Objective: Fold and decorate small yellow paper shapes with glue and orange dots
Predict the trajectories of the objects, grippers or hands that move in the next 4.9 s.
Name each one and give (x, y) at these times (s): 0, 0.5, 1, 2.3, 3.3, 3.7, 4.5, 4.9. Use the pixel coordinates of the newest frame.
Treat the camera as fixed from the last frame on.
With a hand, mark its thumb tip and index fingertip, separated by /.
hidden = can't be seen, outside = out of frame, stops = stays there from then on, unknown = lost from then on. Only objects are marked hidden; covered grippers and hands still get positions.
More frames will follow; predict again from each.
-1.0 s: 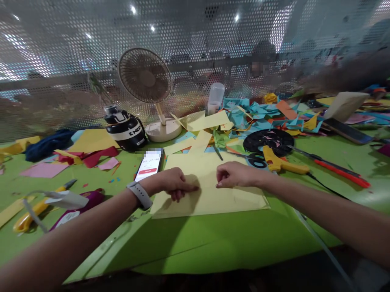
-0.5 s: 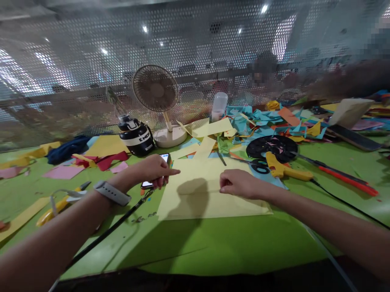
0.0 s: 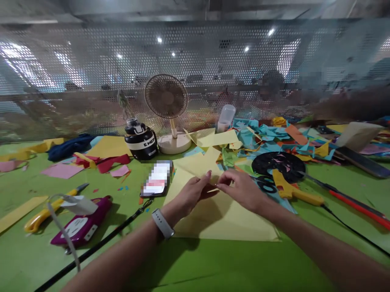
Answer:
small folded yellow paper: (213, 183) (213, 182) (213, 182) (209, 199) (217, 184) (217, 181) stops
left hand: (214, 172)/(221, 183) (207, 172)/(212, 181) (208, 177)/(209, 182) (211, 180)/(207, 185) (219, 189)/(224, 186) (217, 186)/(219, 186) (208, 178)/(209, 177) (208, 178)/(207, 177)
right hand: (219, 184)/(220, 186) (218, 184)/(213, 182) (222, 183)/(216, 183) (217, 200)/(207, 203) (216, 192)/(216, 191) (216, 189)/(218, 187) (222, 178)/(231, 160) (216, 185)/(213, 180)

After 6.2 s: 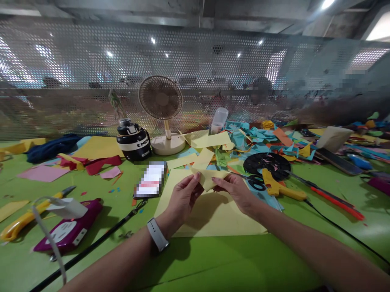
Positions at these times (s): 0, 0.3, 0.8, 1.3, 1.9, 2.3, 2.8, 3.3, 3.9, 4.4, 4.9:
small folded yellow paper: (210, 178) (209, 179) (207, 179) (206, 180) (207, 179) (204, 178) (204, 178) (206, 178) (206, 175) (207, 179) (204, 184)
left hand: (201, 176)/(199, 177) (200, 175)/(198, 177) (213, 187)/(208, 190) (214, 189)/(209, 192) (212, 186)/(208, 190) (215, 187)/(212, 191) (213, 187)/(210, 192) (213, 188)/(210, 194) (210, 187)/(205, 192) (211, 194)/(210, 197) (212, 197)/(210, 204)
right hand: (212, 179)/(212, 184) (211, 180)/(213, 188) (211, 180)/(212, 188) (210, 181)/(215, 188) (222, 166)/(220, 179) (215, 174)/(219, 186) (210, 183)/(213, 186) (212, 186)/(213, 190) (219, 182)/(222, 186) (211, 195)/(219, 198) (213, 196)/(220, 201)

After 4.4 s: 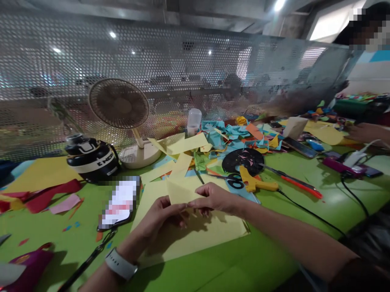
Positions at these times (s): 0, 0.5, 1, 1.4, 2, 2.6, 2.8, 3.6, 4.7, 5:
small folded yellow paper: (183, 192) (180, 198) (181, 193) (182, 194) (179, 188) (178, 196) (180, 191) (180, 188) (173, 184) (169, 181)
black-handled scissors: (231, 180) (231, 180) (231, 180) (231, 180) (231, 180) (231, 180) (231, 180) (230, 179) (209, 187) (211, 195)
left hand: (188, 208)/(188, 210) (189, 212)/(189, 218) (187, 209)/(186, 216) (187, 209)/(185, 218) (177, 192)/(181, 199) (180, 194)/(177, 191) (179, 193)/(178, 198) (179, 192)/(179, 199) (167, 186)/(169, 189) (163, 182)/(163, 180)
right hand: (187, 210)/(198, 210) (190, 211)/(199, 213) (193, 198)/(201, 204) (195, 202)/(202, 208) (195, 198)/(200, 204) (186, 204)/(201, 202) (186, 199)/(201, 199) (235, 183)/(233, 179) (209, 196)/(215, 194) (209, 199)/(219, 205)

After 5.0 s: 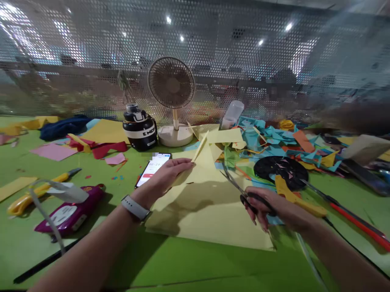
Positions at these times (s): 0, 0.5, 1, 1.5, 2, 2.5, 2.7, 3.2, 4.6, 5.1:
small folded yellow paper: (202, 166) (206, 171) (207, 171) (207, 169) (207, 169) (207, 170) (207, 170) (209, 171) (213, 174) (215, 176)
black-handled scissors: (243, 194) (239, 203) (238, 204) (237, 204) (237, 203) (236, 203) (236, 203) (234, 203) stops
left hand: (196, 165)/(196, 164) (202, 171)/(202, 172) (203, 173)/(202, 173) (201, 171)/(201, 172) (201, 172)/(202, 172) (201, 172)/(202, 173) (201, 172)/(203, 173) (204, 174)/(204, 176) (205, 176)/(205, 177) (206, 179)/(207, 178)
right hand: (242, 198)/(247, 207) (234, 210)/(243, 214) (232, 212)/(241, 214) (232, 212)/(242, 214) (234, 212)/(241, 215) (233, 213)/(243, 214) (232, 214)/(242, 215) (231, 213)/(240, 215) (227, 214)/(239, 212) (226, 213)/(238, 212)

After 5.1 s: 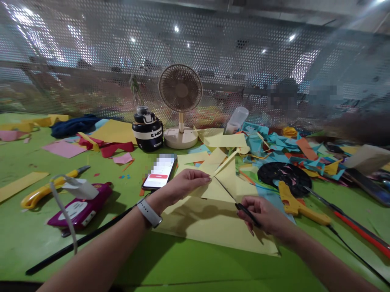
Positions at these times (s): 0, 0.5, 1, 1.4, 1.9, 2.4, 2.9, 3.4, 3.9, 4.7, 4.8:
small folded yellow paper: (221, 179) (221, 179) (221, 179) (221, 178) (221, 178) (220, 178) (221, 178) (220, 180) (214, 168) (215, 170) (216, 171)
black-handled scissors: (238, 204) (238, 204) (238, 204) (237, 204) (237, 204) (237, 204) (237, 204) (237, 204) (244, 201) (279, 167) (279, 168)
left hand: (213, 181)/(213, 181) (213, 180)/(213, 180) (212, 180)/(212, 180) (212, 179)/(212, 179) (212, 180)/(212, 179) (212, 180)/(212, 180) (212, 181)/(213, 180) (212, 181)/(212, 181) (207, 173)/(206, 173) (208, 176)/(207, 175) (208, 176)/(207, 176)
right hand: (232, 215)/(243, 215) (232, 215)/(243, 215) (232, 216)/(244, 216) (232, 215)/(244, 215) (233, 216)/(244, 216) (233, 214)/(244, 216) (231, 215)/(243, 215) (232, 216)/(243, 216) (241, 209)/(249, 214) (278, 165)/(281, 165) (281, 167)/(282, 163)

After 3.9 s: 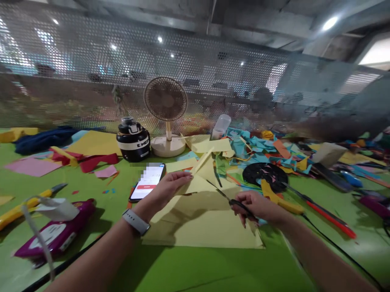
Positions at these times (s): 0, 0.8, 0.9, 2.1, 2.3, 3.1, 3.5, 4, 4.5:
small folded yellow paper: (202, 173) (203, 175) (204, 175) (212, 203) (214, 198) (217, 200) (218, 201) stops
black-handled scissors: (232, 201) (261, 167) (261, 168) hidden hidden hidden hidden hidden hidden
left hand: (196, 179)/(195, 179) (197, 181)/(196, 180) (197, 182)/(196, 181) (207, 209)/(207, 203) (209, 203)/(208, 202) (210, 195)/(210, 198) (213, 198)/(212, 201) (214, 196)/(214, 200) (217, 206)/(217, 201)
right hand: (229, 209)/(237, 213) (259, 165)/(262, 165) (263, 167)/(263, 163) (223, 210)/(215, 208) (224, 202)/(221, 203) (224, 199)/(225, 203) (223, 199)/(225, 205) (225, 196)/(228, 204) (225, 196)/(226, 202)

